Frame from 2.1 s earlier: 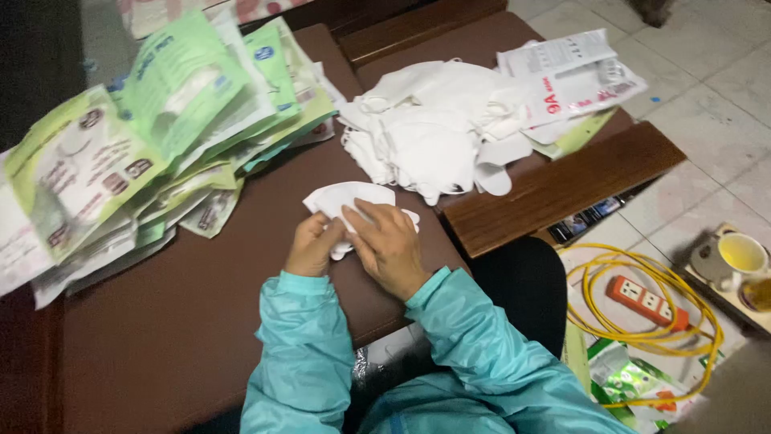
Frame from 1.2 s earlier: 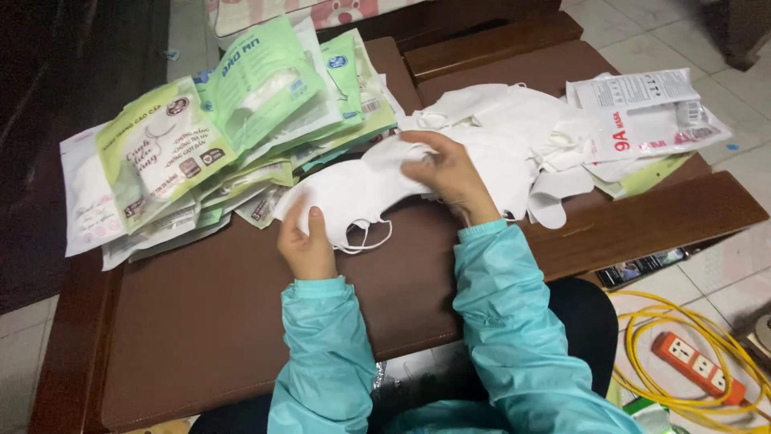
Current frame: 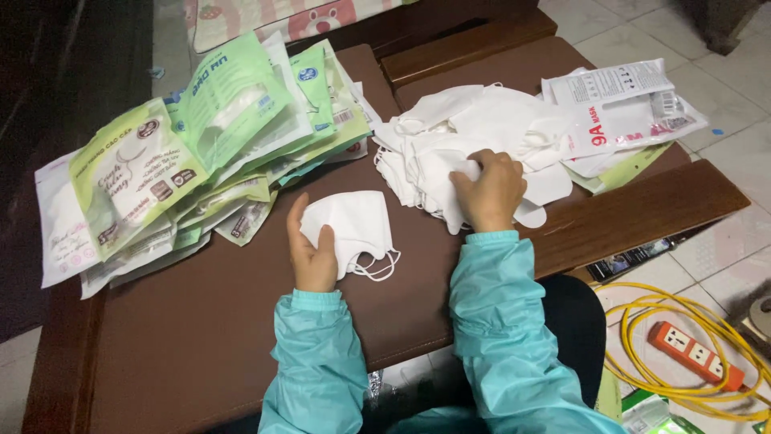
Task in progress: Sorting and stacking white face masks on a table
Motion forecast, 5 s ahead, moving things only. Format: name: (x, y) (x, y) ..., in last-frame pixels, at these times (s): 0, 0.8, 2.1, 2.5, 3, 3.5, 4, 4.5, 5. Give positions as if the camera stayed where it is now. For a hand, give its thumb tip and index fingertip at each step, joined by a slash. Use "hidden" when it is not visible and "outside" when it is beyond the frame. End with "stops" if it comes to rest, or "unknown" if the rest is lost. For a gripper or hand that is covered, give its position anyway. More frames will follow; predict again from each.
stack of white face masks: (352, 227) (354, 235) (344, 227) (349, 246) (354, 234) (353, 228) (352, 229) (352, 220) (358, 223)
white face mask: (453, 187) (379, 225) hidden hidden hidden hidden hidden hidden hidden
white face mask: hidden (463, 176) (424, 197) (398, 250) hidden hidden hidden hidden hidden
white face mask: hidden hidden hidden (464, 164) (464, 164) (448, 170) (398, 171) hidden hidden
white face mask: hidden hidden hidden hidden hidden hidden hidden (434, 161) (407, 171)
left hand: (326, 228)/(300, 196) (324, 216)/(338, 213) (321, 232)/(328, 218) (320, 229)/(341, 226) (332, 225)/(325, 218) (331, 227)/(334, 217) (328, 215)/(331, 208) (327, 218)/(319, 208) (335, 216)/(333, 206)
right hand: (456, 178)/(472, 162) (366, 192)/(371, 187) (437, 173)/(445, 169) (378, 216)/(384, 205) (418, 172)/(418, 168) (447, 179)/(487, 139) (419, 165)/(424, 155) (428, 176)/(441, 151) (413, 175)/(417, 163)

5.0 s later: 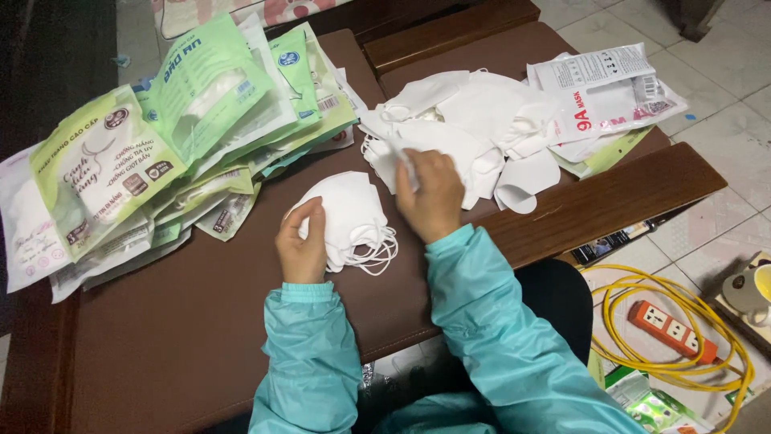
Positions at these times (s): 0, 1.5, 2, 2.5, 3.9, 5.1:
stack of white face masks: (346, 217) (352, 220) (348, 221) (349, 215) (359, 191) (338, 187)
white face mask: hidden (426, 146) (371, 160) hidden hidden hidden
left hand: (321, 210)/(319, 200) (315, 207)/(317, 205) (311, 204)/(319, 208) (313, 207)/(312, 204) (330, 177)/(329, 173) (295, 183)/(296, 174)
right hand: (402, 166)/(405, 153) (413, 178)/(424, 159) (377, 181)/(374, 175) (407, 186)/(416, 159) (427, 162)/(430, 159) (400, 166)/(408, 148)

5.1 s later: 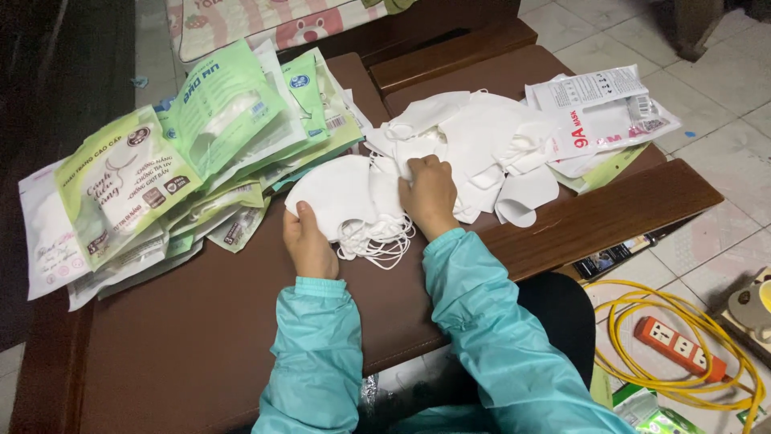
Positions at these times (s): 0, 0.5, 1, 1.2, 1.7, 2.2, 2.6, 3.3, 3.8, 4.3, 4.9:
stack of white face masks: (343, 203) (353, 209) (349, 204) (350, 200) (355, 210) (353, 212) (351, 209) (349, 209) (351, 207) (356, 209) (358, 213)
white face mask: (410, 163) (402, 177) (358, 192) hidden hidden hidden hidden hidden hidden hidden hidden
white face mask: hidden hidden hidden (400, 183) (379, 194) (365, 202) hidden hidden hidden hidden hidden
white face mask: hidden hidden hidden hidden hidden hidden (418, 205) (373, 225) hidden hidden hidden
bunch of white face masks: hidden hidden hidden hidden hidden hidden hidden hidden (413, 158) (422, 165) (424, 121)
left hand: (302, 199)/(303, 190) (327, 206)/(328, 189) (325, 199)/(332, 195) (319, 197)/(323, 186) (332, 196)/(337, 196) (332, 197)/(324, 185) (325, 206)/(321, 190) (320, 200)/(337, 195) (323, 206)/(316, 194) (328, 205)/(323, 195) (334, 208)/(330, 198)
right hand: (403, 183)/(411, 165) (417, 159)/(414, 154) (369, 193)/(369, 190) (382, 183)/(402, 154) (405, 165)/(409, 160) (393, 174)/(397, 166) (413, 204)/(427, 177) (381, 191)/(380, 183) (403, 185)/(401, 174) (409, 203)/(423, 162) (440, 158)/(449, 149)

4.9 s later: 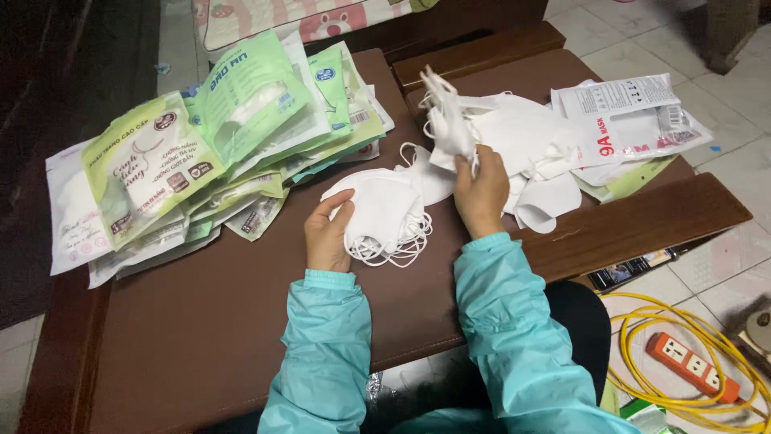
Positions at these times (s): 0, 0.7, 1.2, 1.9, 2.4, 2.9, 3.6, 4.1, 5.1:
stack of white face masks: (376, 210) (328, 200) (337, 195) (340, 198) (339, 197) (377, 233) (345, 202) (339, 202) (368, 228)
bunch of white face masks: (448, 121) (434, 188) hidden hidden hidden hidden hidden hidden hidden
white face mask: hidden hidden (392, 202) (399, 203) (438, 148) (389, 248) hidden hidden hidden
white face mask: hidden hidden hidden hidden (401, 202) (401, 204) (401, 207) (436, 147) (394, 227)
left hand: (353, 203)/(348, 193) (309, 207)/(309, 193) (312, 204)/(310, 192) (319, 199)/(313, 189) (316, 201)/(310, 191) (387, 216)/(379, 207) (321, 198)/(317, 189) (320, 201)/(315, 189) (351, 205)/(342, 183)
right hand: (462, 159)/(472, 151) (449, 169)/(452, 156) (399, 208)/(395, 194) (402, 208)/(400, 197) (477, 158)/(477, 148) (379, 204)/(378, 199) (400, 208)/(395, 192) (468, 155)/(463, 150) (402, 183)/(404, 182)

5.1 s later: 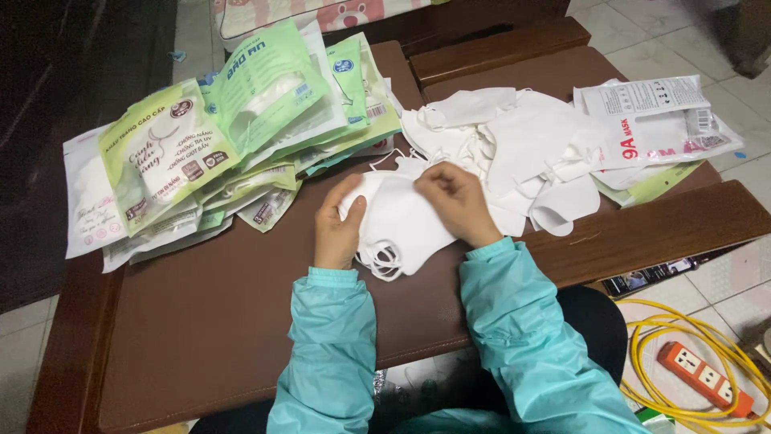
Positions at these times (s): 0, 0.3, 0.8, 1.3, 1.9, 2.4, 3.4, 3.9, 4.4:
stack of white face masks: (379, 223) (386, 231) (353, 198) (362, 202) (385, 221) (379, 206) (354, 197) (369, 198) (361, 201)
white face mask: (406, 223) (396, 235) hidden hidden hidden hidden hidden hidden hidden
white face mask: hidden hidden (413, 202) (441, 139) (392, 219) hidden hidden hidden hidden
left hand: (363, 198)/(355, 176) (378, 202)/(373, 197) (318, 184)/(323, 183) (329, 186)/(329, 185) (381, 202)/(374, 199) (351, 188)/(348, 192) (326, 184)/(315, 181) (343, 194)/(345, 180) (333, 198)/(333, 184)
right hand: (416, 178)/(418, 177) (400, 182)/(397, 180) (418, 208)/(409, 192) (486, 153)/(480, 147) (399, 182)/(395, 176) (458, 235)/(460, 197) (509, 225)/(474, 190) (468, 162)/(487, 141) (482, 130)/(489, 125)

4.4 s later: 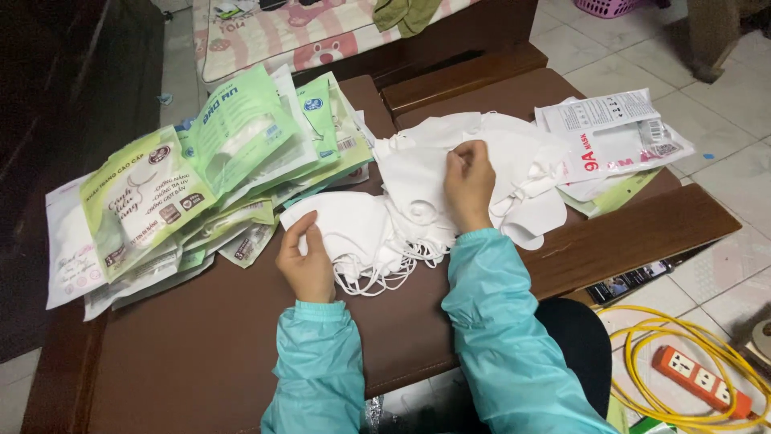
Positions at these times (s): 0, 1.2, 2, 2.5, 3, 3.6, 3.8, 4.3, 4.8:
white face mask: hidden hidden (416, 170) (421, 190) (367, 238) hidden hidden hidden hidden
white face mask: hidden hidden hidden hidden hidden (417, 215) (420, 207) (375, 232) hidden
left hand: (315, 229)/(314, 215) (322, 224)/(316, 214) (323, 225)/(296, 207) (321, 223)/(315, 213) (349, 225)/(337, 212) (321, 221)/(313, 213) (321, 222)/(314, 214) (333, 219)/(338, 214) (307, 221)/(302, 217)
right hand: (454, 154)/(459, 149) (437, 183)/(454, 160) (422, 183)/(429, 170) (423, 176)/(439, 166) (366, 210)/(370, 182) (422, 204)/(431, 193) (429, 181)/(427, 178) (380, 196)/(381, 185) (415, 208)/(429, 189)

